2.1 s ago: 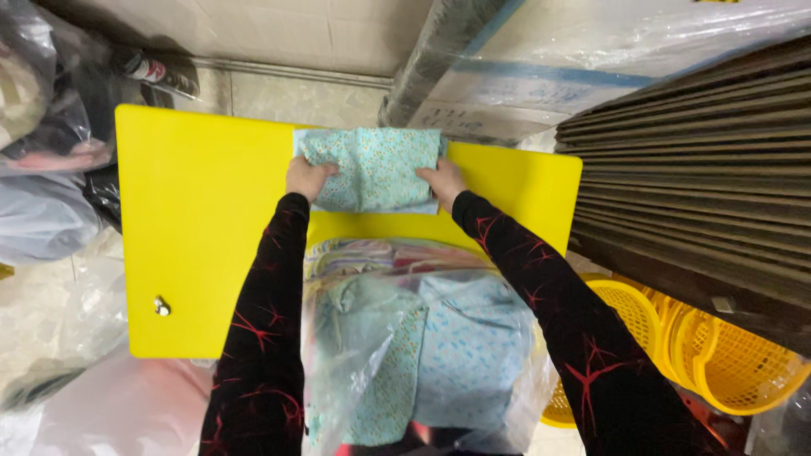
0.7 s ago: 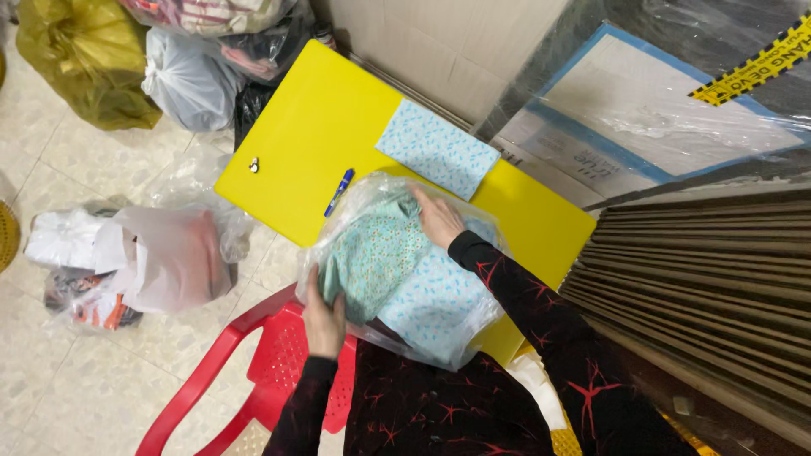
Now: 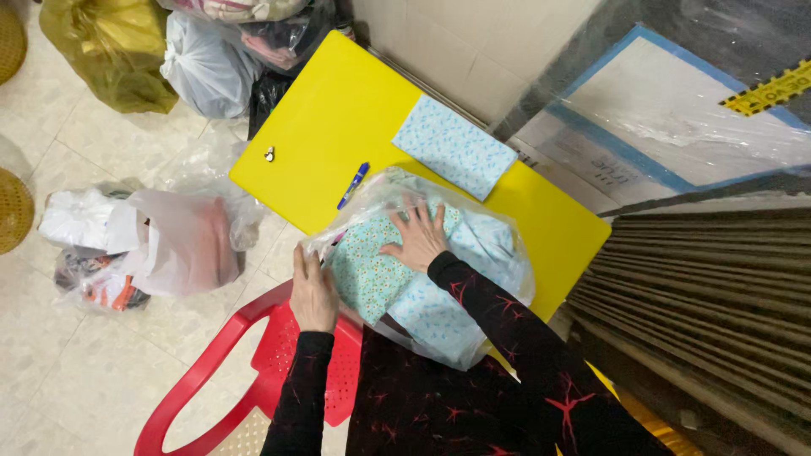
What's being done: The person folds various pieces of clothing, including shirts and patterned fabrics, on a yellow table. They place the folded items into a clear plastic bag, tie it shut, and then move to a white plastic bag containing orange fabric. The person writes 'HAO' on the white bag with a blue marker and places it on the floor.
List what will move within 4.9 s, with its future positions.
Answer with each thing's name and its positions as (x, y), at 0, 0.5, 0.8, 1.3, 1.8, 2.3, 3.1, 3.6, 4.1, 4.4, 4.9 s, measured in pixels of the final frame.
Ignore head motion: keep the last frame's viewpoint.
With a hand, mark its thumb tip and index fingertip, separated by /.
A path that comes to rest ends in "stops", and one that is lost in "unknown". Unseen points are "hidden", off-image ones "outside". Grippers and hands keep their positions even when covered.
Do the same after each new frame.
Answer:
green floral folded cloth: (378, 260) (373, 249) (389, 226) (381, 214) stops
light blue patterned folded cloth: (454, 147) (454, 147) (454, 147) (457, 116) (447, 127) (446, 86) (413, 262) (426, 273) (420, 273) (426, 256) (429, 236)
clear plastic bag of folded pastel clothes: (418, 266) (418, 259) (424, 248) (416, 248) (416, 248) (416, 248) (416, 248) (416, 248) (405, 249) (399, 241) (392, 217)
left hand: (326, 270)/(313, 250) (315, 290)/(308, 254) (355, 272)/(358, 254) (404, 121)/(395, 97) (412, 118)/(401, 104) (396, 92)/(395, 75) (388, 298)/(387, 289) (407, 334)/(404, 332) (328, 251)/(309, 231) (378, 253)/(387, 226) (423, 261)/(453, 248)
right hand: (381, 251)/(391, 206) (369, 271)/(368, 233) (386, 263)/(383, 230) (507, 164)/(509, 163) (473, 140)/(480, 142) (501, 117)/(500, 105) (452, 224)/(456, 207) (422, 312)/(417, 264) (428, 310)/(425, 264) (451, 310)/(483, 289) (460, 284)/(464, 261)

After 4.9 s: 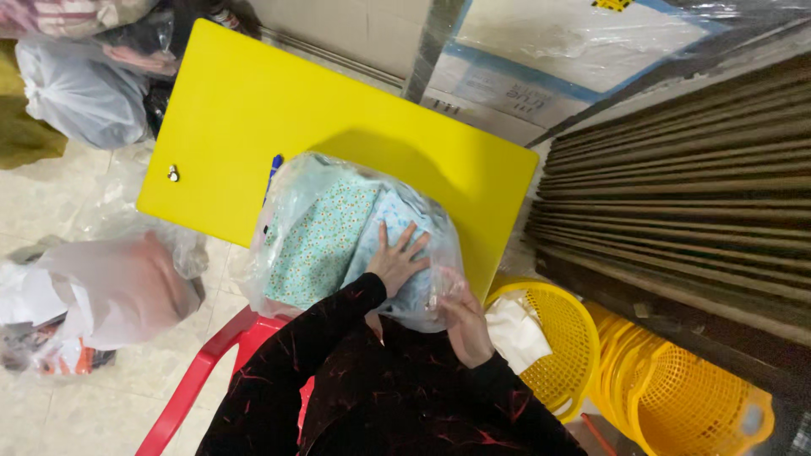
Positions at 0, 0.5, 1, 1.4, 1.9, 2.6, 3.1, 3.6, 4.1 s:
green floral folded cloth: (322, 241) (322, 241) (322, 241) (350, 250) (373, 241) (378, 267) (383, 264) (347, 308) outside
light blue patterned folded cloth: (399, 253) (396, 248) (399, 265) (408, 271) (432, 251) (442, 247) (444, 253) (424, 314) outside
clear plastic bag of folded pastel clothes: (357, 241) (355, 241) (366, 249) (390, 257) (406, 245) (403, 257) (403, 264) (397, 315) (220, 447)
left hand: (402, 279)/(429, 257) (383, 304)/(383, 295) (332, 266)/(318, 246) (299, 233)/(310, 247) (330, 244)/(330, 236) (461, 334)/(443, 297) (447, 316)/(433, 269) (365, 391)/(361, 365) outside
right hand: (446, 298)/(443, 271) (426, 320)/(426, 291) (440, 324)/(425, 319) (480, 314)/(475, 316) (516, 271)/(508, 263) (513, 290)/(510, 288) (515, 282)/(513, 281) (530, 329)/(516, 314) outside/(373, 422)

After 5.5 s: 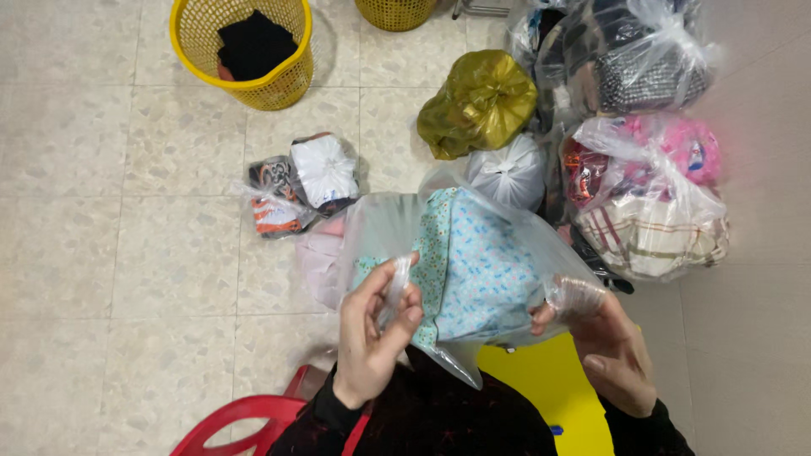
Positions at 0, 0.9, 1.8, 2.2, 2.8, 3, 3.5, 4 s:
green floral folded cloth: (418, 266) (420, 179) (414, 190) stops
light blue patterned folded cloth: (488, 269) (450, 203) (439, 214) stops
clear plastic bag of folded pastel clothes: (456, 272) (433, 200) (422, 201) stops
left hand: (419, 312)/(415, 261) (435, 182)/(434, 173) (337, 252)/(337, 245) (259, 256)/(261, 252) (237, 216)/(233, 206) (248, 218)/(246, 205) (288, 224)/(297, 206) (289, 224)/(295, 211)
right hand: (588, 362)/(559, 290) (479, 238)/(477, 235) (428, 247)/(431, 241) (367, 255)/(371, 250) (298, 238)/(310, 225) (301, 235)/(308, 227) (304, 229)/(311, 217) (297, 230)/(311, 215)

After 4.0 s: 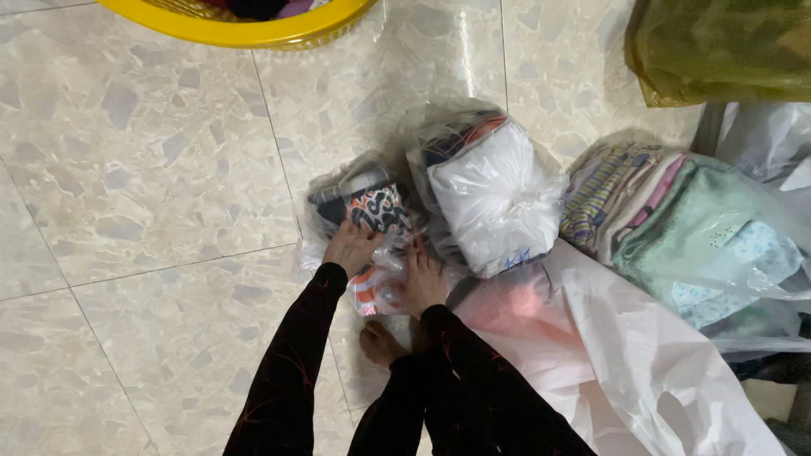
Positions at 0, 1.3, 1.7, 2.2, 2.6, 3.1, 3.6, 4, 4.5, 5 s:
tied clear bag with black and orange printed clothes: (367, 234) (236, 371) outside hidden hidden hidden hidden hidden hidden hidden
left hand: (370, 261)/(375, 234) (214, 435)/(207, 393) outside unknown
right hand: (394, 281)/(411, 244) (301, 382)/(251, 362) outside unknown

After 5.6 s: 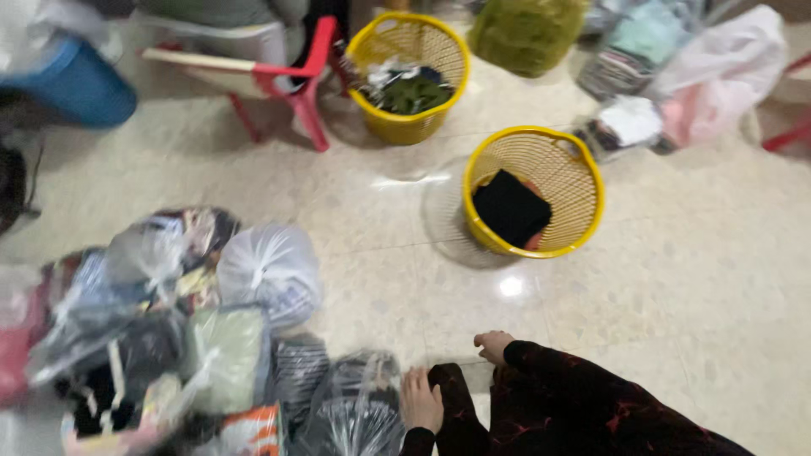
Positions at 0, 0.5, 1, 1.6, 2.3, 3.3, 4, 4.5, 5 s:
tied clear bag with white folded clothes: (623, 124) (623, 124) (623, 124) (623, 124) (623, 124) (610, 106) (679, 113) (658, 124) (608, 137)
left hand: (438, 384)/(420, 366) (531, 318)/(518, 293) (547, 272)/(531, 253) (630, 124)/(614, 112) (633, 111)/(614, 98) (609, 116)/(608, 115) (687, 134)/(688, 134) (683, 138)/(680, 141) (614, 152)/(611, 152)
right hand: (475, 351)/(473, 342) (581, 356)/(578, 343) (631, 318)/(630, 302) (710, 187)/(707, 175) (679, 110)/(673, 106) (630, 103)/(627, 105) (708, 109)/(705, 111) (680, 106)/(679, 104) (614, 110)/(611, 111)

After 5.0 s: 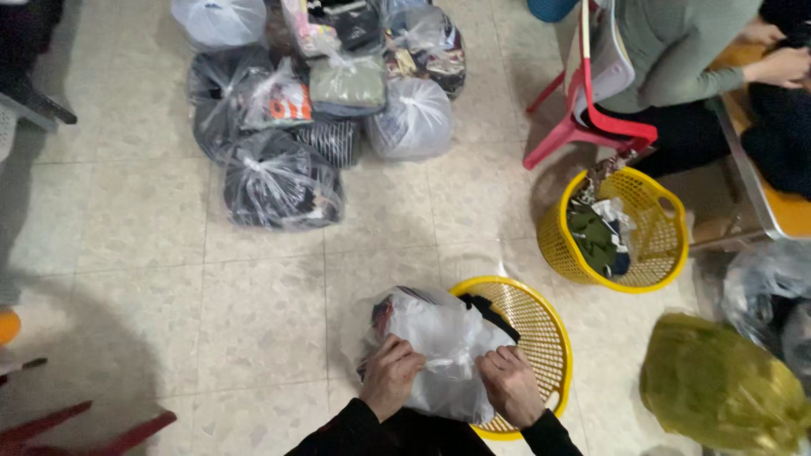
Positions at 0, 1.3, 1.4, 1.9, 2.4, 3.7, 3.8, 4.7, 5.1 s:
tied clear bag with white folded clothes: (437, 352) (270, 99) (248, 75) (210, 32) (212, 36) (192, 34) (192, 34) hidden hidden
left hand: (421, 365)/(421, 361) (230, 67)/(229, 64) (209, 44)/(207, 41) (184, 26)/(184, 20) (183, 37)/(175, 20) (220, 132)/(208, 128) (222, 125)/(213, 118) (334, 143)/(328, 132) (401, 276)/(402, 250)
right hand: (484, 372)/(479, 365) (284, 69)/(279, 64) (263, 47)/(257, 41) (225, 18)/(221, 17) (223, 46)/(211, 25) (280, 157)/(291, 163) (287, 185)/(299, 187) (214, 377)/(224, 389) (251, 409)/(261, 421)

